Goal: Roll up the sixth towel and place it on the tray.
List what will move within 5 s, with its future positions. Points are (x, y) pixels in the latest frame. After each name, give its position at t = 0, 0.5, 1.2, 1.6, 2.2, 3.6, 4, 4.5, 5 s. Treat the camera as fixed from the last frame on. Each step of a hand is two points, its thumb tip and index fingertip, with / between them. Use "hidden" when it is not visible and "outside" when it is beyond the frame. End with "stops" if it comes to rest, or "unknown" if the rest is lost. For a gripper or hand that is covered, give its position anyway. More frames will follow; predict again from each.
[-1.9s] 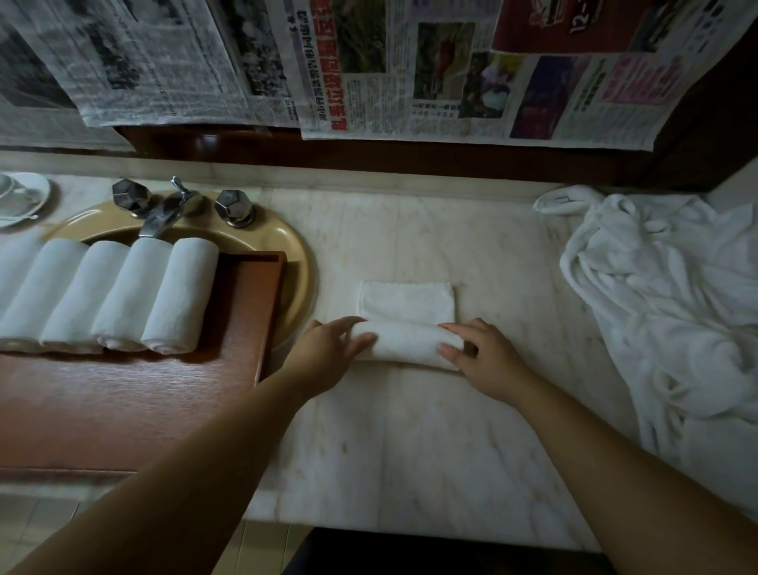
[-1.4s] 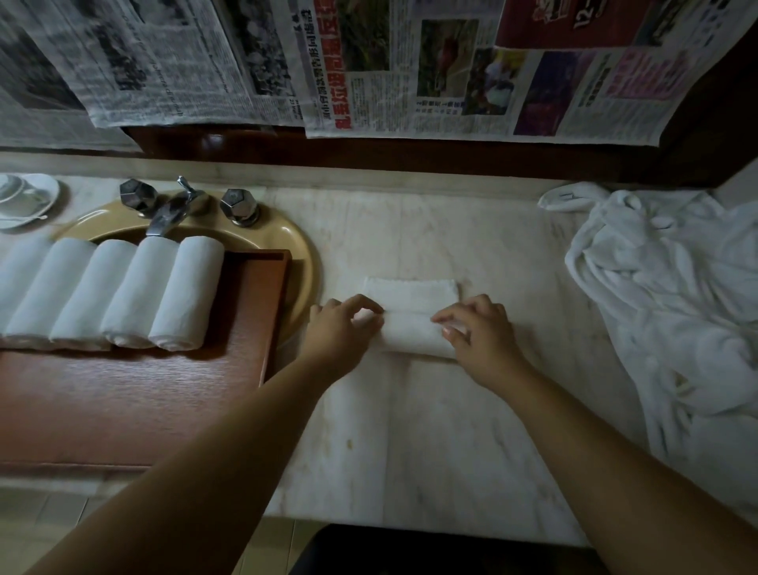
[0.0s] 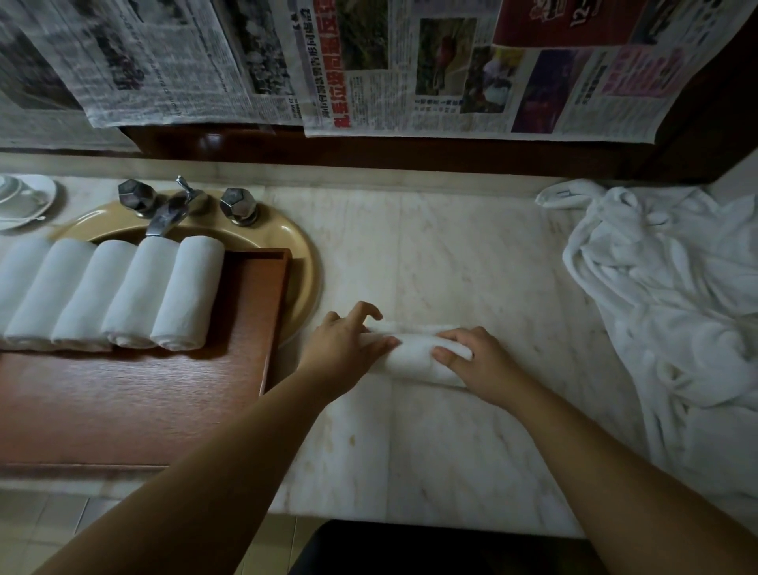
white hand towel: (415, 357) (413, 359) (413, 339) (414, 338) (409, 325) (69, 420) (8, 404) (10, 377) outside
left hand: (394, 337)/(377, 321) (392, 376)/(387, 337) (393, 317)/(382, 309) (393, 350)/(383, 311) (388, 332)/(364, 289) outside/(5, 386) outside outside outside
right hand: (431, 352)/(433, 337) (423, 391)/(449, 348) (417, 366)/(451, 332) (419, 366)/(451, 333) (429, 362)/(455, 328) (106, 420)/(124, 397) (13, 385)/(47, 374) (26, 364)/(71, 357) (29, 353)/(71, 354)

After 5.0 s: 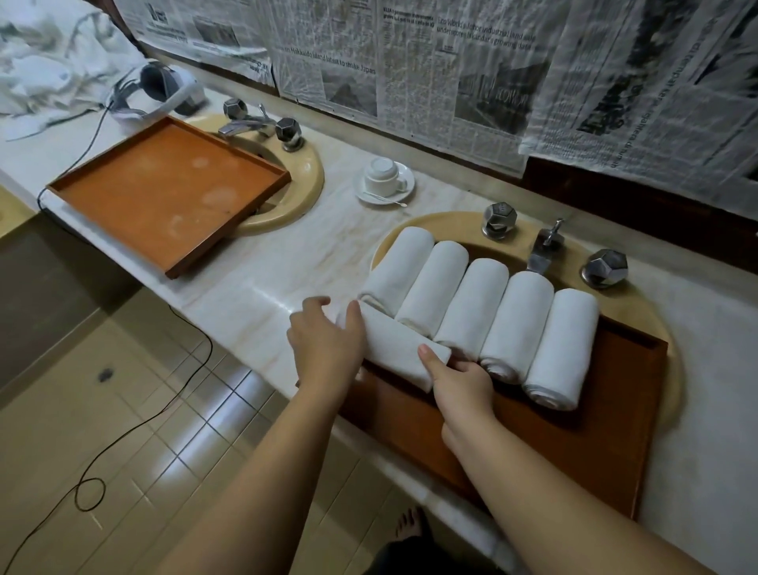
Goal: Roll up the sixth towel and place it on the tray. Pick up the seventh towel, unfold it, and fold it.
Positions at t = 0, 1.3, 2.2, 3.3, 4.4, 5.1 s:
left hand: (355, 301)/(329, 300) outside outside unknown
right hand: (424, 344)/(434, 353) outside outside unknown

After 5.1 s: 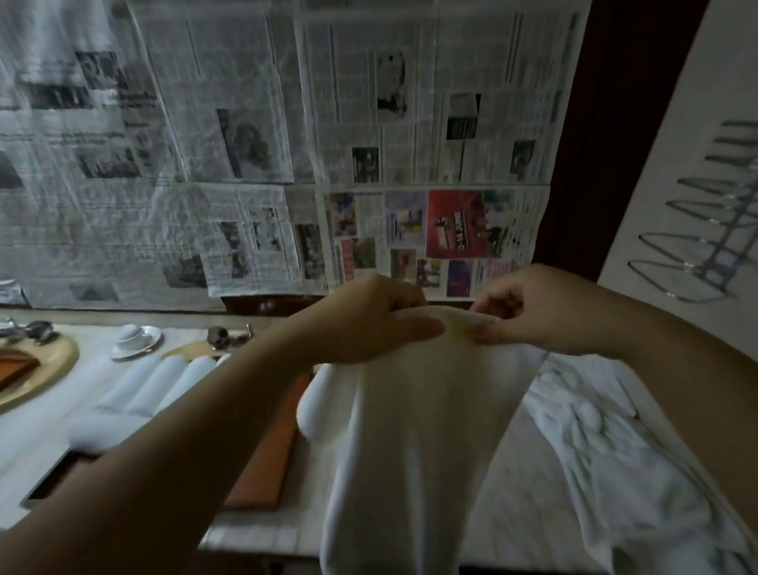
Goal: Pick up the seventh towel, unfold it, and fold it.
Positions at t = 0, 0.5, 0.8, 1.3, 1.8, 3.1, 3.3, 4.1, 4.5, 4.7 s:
white hand towel: (415, 433) (443, 508) (458, 527) (432, 468) (419, 426) (411, 444) (405, 429) (383, 439) (380, 456) (380, 441)
left hand: (441, 322)/(426, 333) (367, 451)/(340, 442) (360, 481)/(360, 481) (365, 388)/(358, 395) (362, 349)/(354, 356) (478, 429)/(469, 433) (457, 416)/(456, 426) (381, 474)/(373, 489) (337, 539)/(335, 558) (350, 508)/(344, 522)
right hand: (464, 332)/(465, 329) (517, 426)/(546, 434) (542, 487)/(555, 483) (485, 391)/(498, 391) (456, 356)/(469, 365) (455, 357)/(461, 361) (446, 343)/(449, 345) (378, 384)/(377, 364) (377, 382)/(377, 363) (378, 365)/(378, 358)

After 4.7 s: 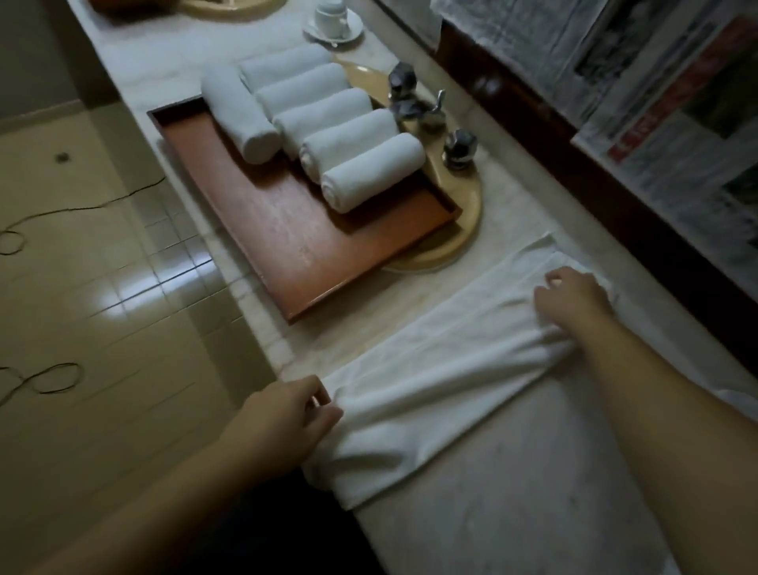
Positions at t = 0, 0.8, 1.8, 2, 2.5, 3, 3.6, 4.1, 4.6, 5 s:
white hand towel: (444, 370) (443, 378) (437, 369) (440, 368) (437, 369) (438, 366) (433, 356) (438, 358) (438, 350) (437, 350)
left hand: (341, 405)/(324, 408) (342, 361)/(329, 382) (366, 352)/(357, 360) (406, 333)/(389, 335) (391, 323)/(382, 333) (384, 332)/(380, 320) (455, 396)/(403, 327) (461, 404)/(405, 328) (467, 397)/(409, 321) (467, 398)/(410, 323)
right hand: (539, 286)/(549, 275) (559, 253)/(565, 268) (537, 236)/(542, 240) (531, 238)/(535, 243) (533, 234)/(536, 240) (536, 233)/(539, 235) (441, 305)/(475, 269) (478, 249)/(508, 230) (462, 283)/(503, 264) (512, 244)/(544, 235)

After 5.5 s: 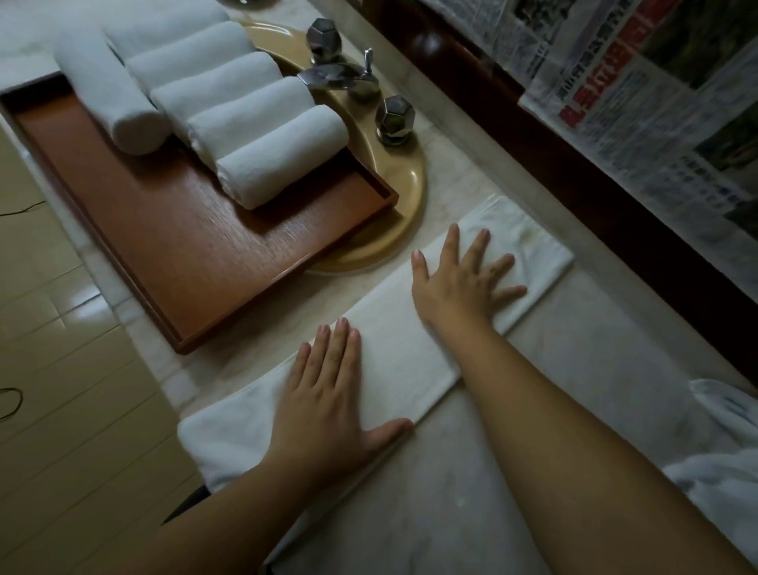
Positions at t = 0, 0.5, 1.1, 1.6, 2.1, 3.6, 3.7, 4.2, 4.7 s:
white hand towel: (381, 353) (380, 354) (388, 340) (400, 335) (411, 348) (365, 370) (363, 371) (376, 363) (383, 361)
left hand: (411, 418)/(350, 323) (383, 431)/(327, 337) (385, 413)/(339, 333) (333, 407)/(286, 335) (295, 365)/(279, 381) (261, 396)/(255, 394) (258, 392)/(244, 394) (256, 394)/(244, 403) (247, 387)/(238, 387)
right hand: (419, 251)/(460, 227) (464, 223)/(496, 211) (413, 261)/(460, 232) (437, 263)/(462, 244) (284, 496)/(318, 444) (258, 548)/(301, 497) (286, 515)/(328, 480) (399, 327)/(421, 289) (429, 316)/(463, 286)

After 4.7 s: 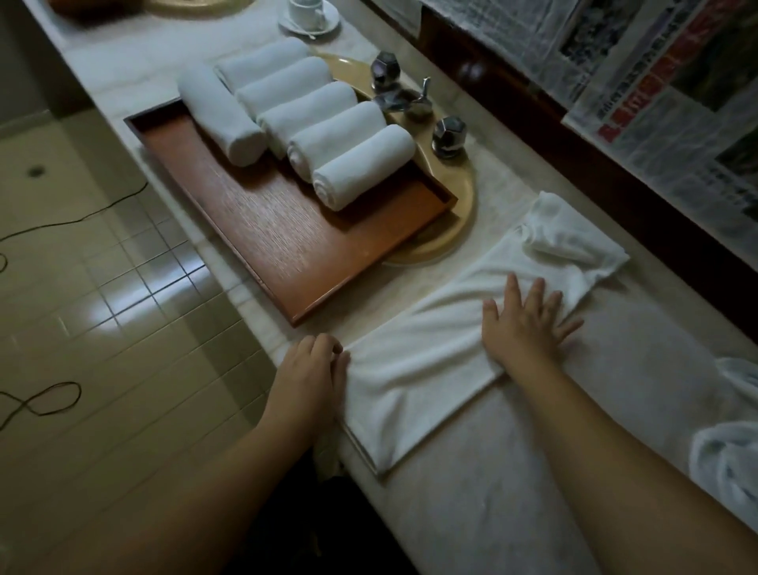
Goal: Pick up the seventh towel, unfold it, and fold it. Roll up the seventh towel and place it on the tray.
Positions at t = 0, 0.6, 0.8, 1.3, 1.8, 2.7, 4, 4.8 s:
white hand towel: (456, 334) (461, 334) (457, 336) (461, 338) (464, 326) (480, 322) (458, 337) (472, 328)
left hand: (344, 356)/(336, 355) (400, 407)/(350, 352) (415, 429)/(353, 354) (420, 442)/(353, 354) (422, 441)/(354, 356) (382, 428)/(369, 356) (310, 399)/(336, 393) (334, 387)/(366, 395)
right hand: (488, 300)/(515, 275) (473, 307)/(484, 275) (461, 305)/(485, 269) (474, 300)/(475, 261) (422, 366)/(409, 314) (438, 405)/(455, 364) (375, 487)/(386, 466) (395, 477)/(388, 425)

